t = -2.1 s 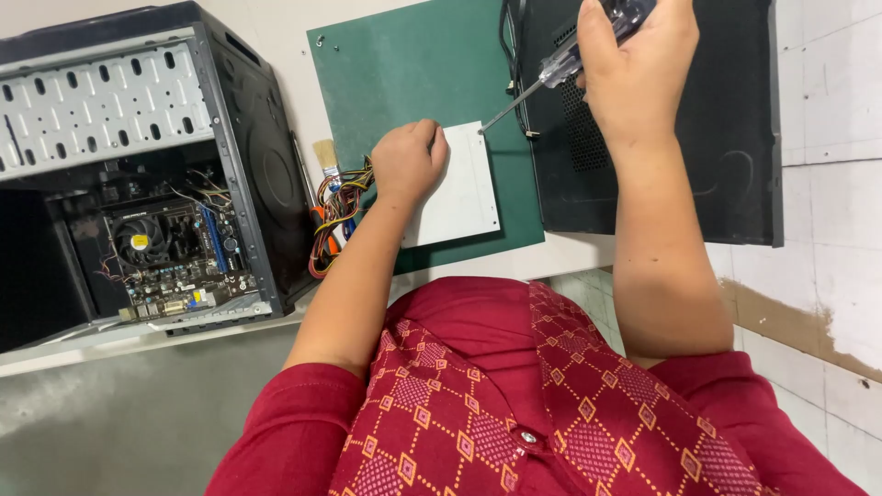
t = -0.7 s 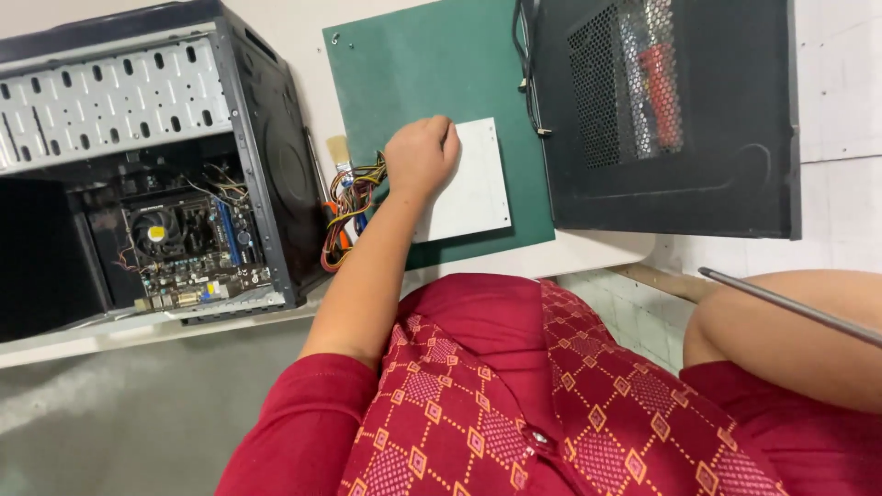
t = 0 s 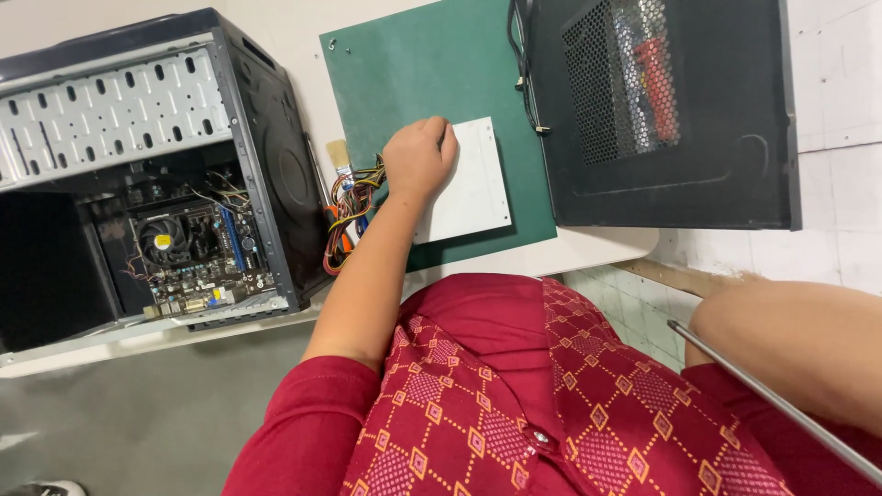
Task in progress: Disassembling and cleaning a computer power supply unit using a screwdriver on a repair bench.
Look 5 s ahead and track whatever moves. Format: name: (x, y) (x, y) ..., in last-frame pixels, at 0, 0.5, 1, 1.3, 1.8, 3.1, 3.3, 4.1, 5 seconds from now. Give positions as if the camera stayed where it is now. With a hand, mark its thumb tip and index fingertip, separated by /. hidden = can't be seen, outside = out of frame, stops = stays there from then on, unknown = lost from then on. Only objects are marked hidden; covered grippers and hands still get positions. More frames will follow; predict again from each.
clear and black handled screwdriver: hidden (642, 164) (556, 88) (560, 88) (560, 89) (565, 93) (561, 84) (539, 95) (522, 96)
left hand: (448, 127)/(442, 132) (443, 128)/(437, 146) (443, 129)/(438, 145) (443, 129)/(438, 145) (442, 129)/(438, 145) (443, 129)/(438, 144) (444, 129)/(440, 143) (515, 111)/(504, 124) (511, 104)/(502, 125)

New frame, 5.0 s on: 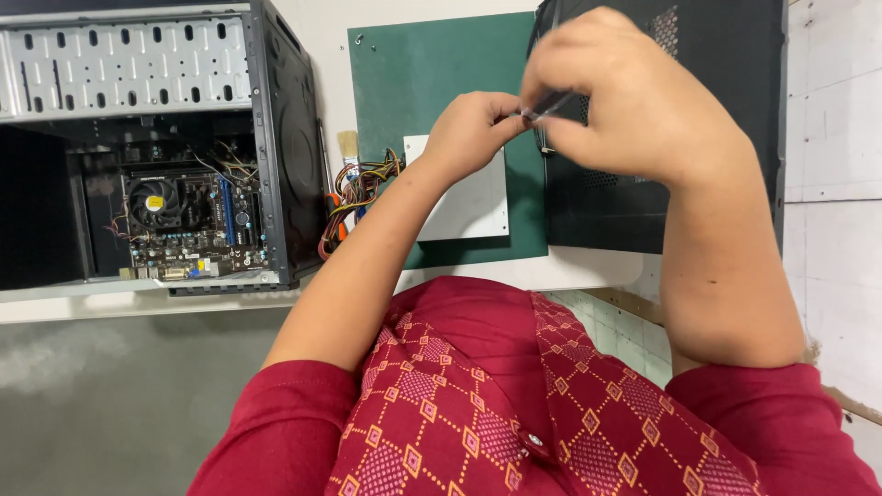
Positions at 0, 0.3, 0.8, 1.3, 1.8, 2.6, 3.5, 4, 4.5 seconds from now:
clear and black handled screwdriver: (546, 106) (549, 103) (550, 105) (554, 105) (551, 102) (591, 179) (594, 208) (588, 187) (602, 161)
left hand: (527, 119)/(516, 137) (534, 119)/(515, 139) (539, 117)/(532, 136) (539, 119)/(546, 122) (542, 117)/(537, 133) (447, 156)/(459, 133) (422, 72)/(406, 79) (484, 151)/(493, 125) (499, 150)/(498, 133)
right hand: (546, 121)/(535, 96) (556, 108)/(537, 84) (571, 98)/(556, 87) (575, 88)/(560, 51) (551, 95)/(564, 71) (618, 208)/(604, 171) (605, 242)/(618, 203) (600, 212)/(617, 181) (610, 164)/(635, 151)

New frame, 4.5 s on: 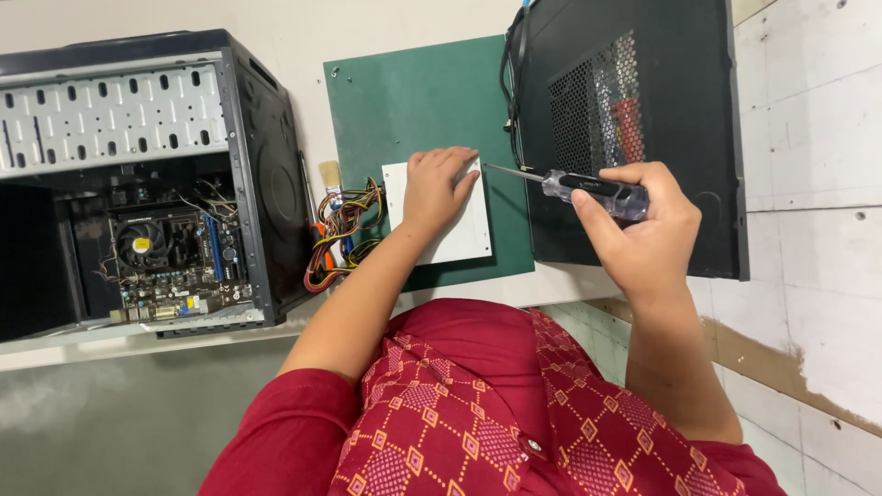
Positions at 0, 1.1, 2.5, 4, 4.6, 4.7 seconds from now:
clear and black handled screwdriver: (572, 186) (564, 180) (527, 144) (492, 144) (475, 109) (487, 112)
right hand: (579, 189)/(603, 176) (582, 185)/(606, 172) (556, 128)/(587, 122) (503, 170)/(520, 158) (519, 114)/(522, 86) (529, 107)/(550, 44)

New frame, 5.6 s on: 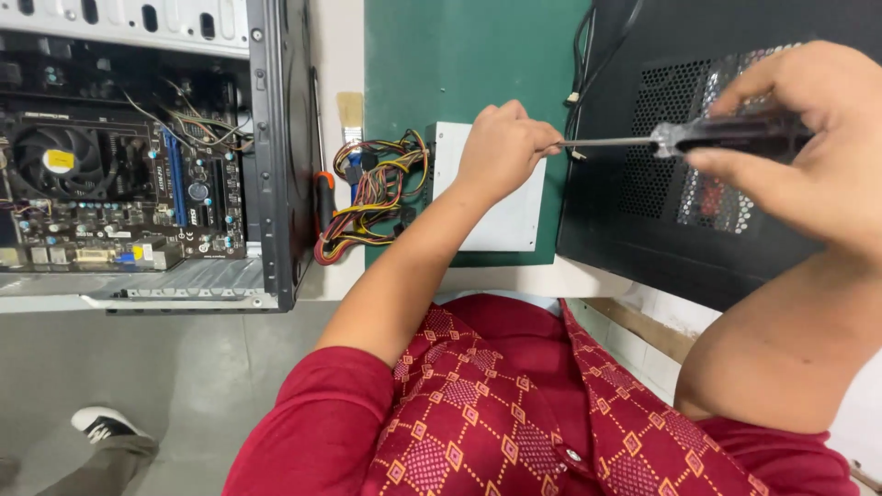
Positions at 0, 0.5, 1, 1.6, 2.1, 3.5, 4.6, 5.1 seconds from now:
clear and black handled screwdriver: (685, 138) (684, 138) (679, 144) (681, 137) (704, 146) (685, 159) (706, 134) (661, 151)
left hand: (553, 146)/(558, 151) (555, 157)/(568, 113) (556, 160)/(565, 122) (556, 162)/(564, 126) (556, 162)/(564, 127) (557, 161)/(564, 127) (559, 159)/(563, 130) (551, 150)/(570, 123)
right hand: (694, 155)/(734, 111) (732, 117)/(769, 80) (725, 135)/(770, 103) (743, 125)/(774, 107) (762, 125)/(778, 130) (724, 173)/(760, 148) (753, 154)/(747, 142) unknown

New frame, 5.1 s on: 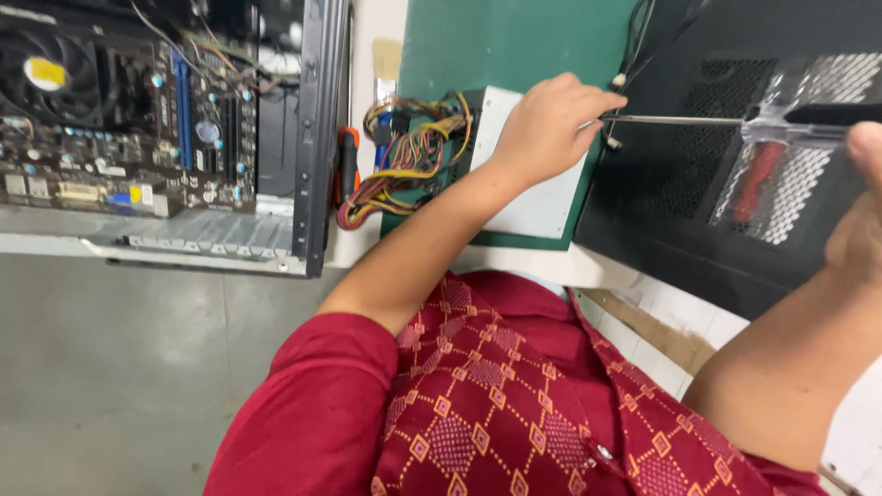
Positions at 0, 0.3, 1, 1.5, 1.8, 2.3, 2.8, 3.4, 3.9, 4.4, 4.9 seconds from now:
clear and black handled screwdriver: (728, 144) (703, 152) (603, 183) (598, 193) (594, 241) (590, 256) (587, 263) (581, 242) (589, 258) (582, 258) (584, 267)
left hand: (597, 128)/(624, 100) (655, 122)/(690, 71) (525, 207)/(509, 215) (522, 212)/(505, 222) (518, 228)/(504, 239) (512, 232)/(507, 234) (505, 234)/(509, 234) (593, 287)/(585, 252) (582, 289)/(577, 252) (571, 295)/(587, 251) (538, 264)/(545, 247)

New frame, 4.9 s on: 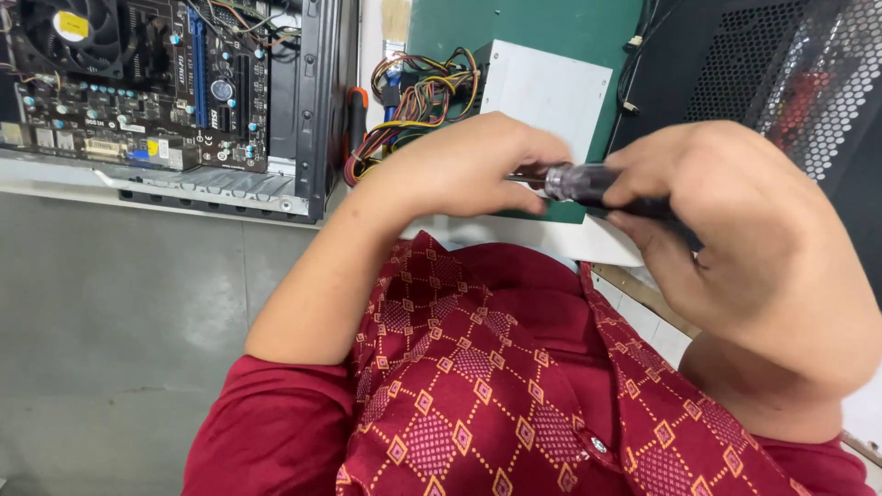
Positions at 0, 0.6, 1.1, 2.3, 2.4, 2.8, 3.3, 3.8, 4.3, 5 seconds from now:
left hand: (541, 207)/(548, 187) (529, 190)/(534, 189) (537, 187)/(532, 187) (527, 189)/(539, 188) (531, 189)/(537, 189) (526, 182)/(539, 183) (526, 188)/(541, 190) (536, 184)/(546, 178) (531, 189)/(534, 198) (542, 194)/(554, 185)
right hand: (621, 206)/(624, 199) (611, 185)/(651, 157) (645, 175)/(648, 200) (637, 215)/(627, 192) (652, 200)/(633, 193) (638, 189)/(642, 220) (638, 203)/(662, 225) (632, 178)/(660, 167) (630, 191)/(641, 202) (635, 223)/(642, 208)

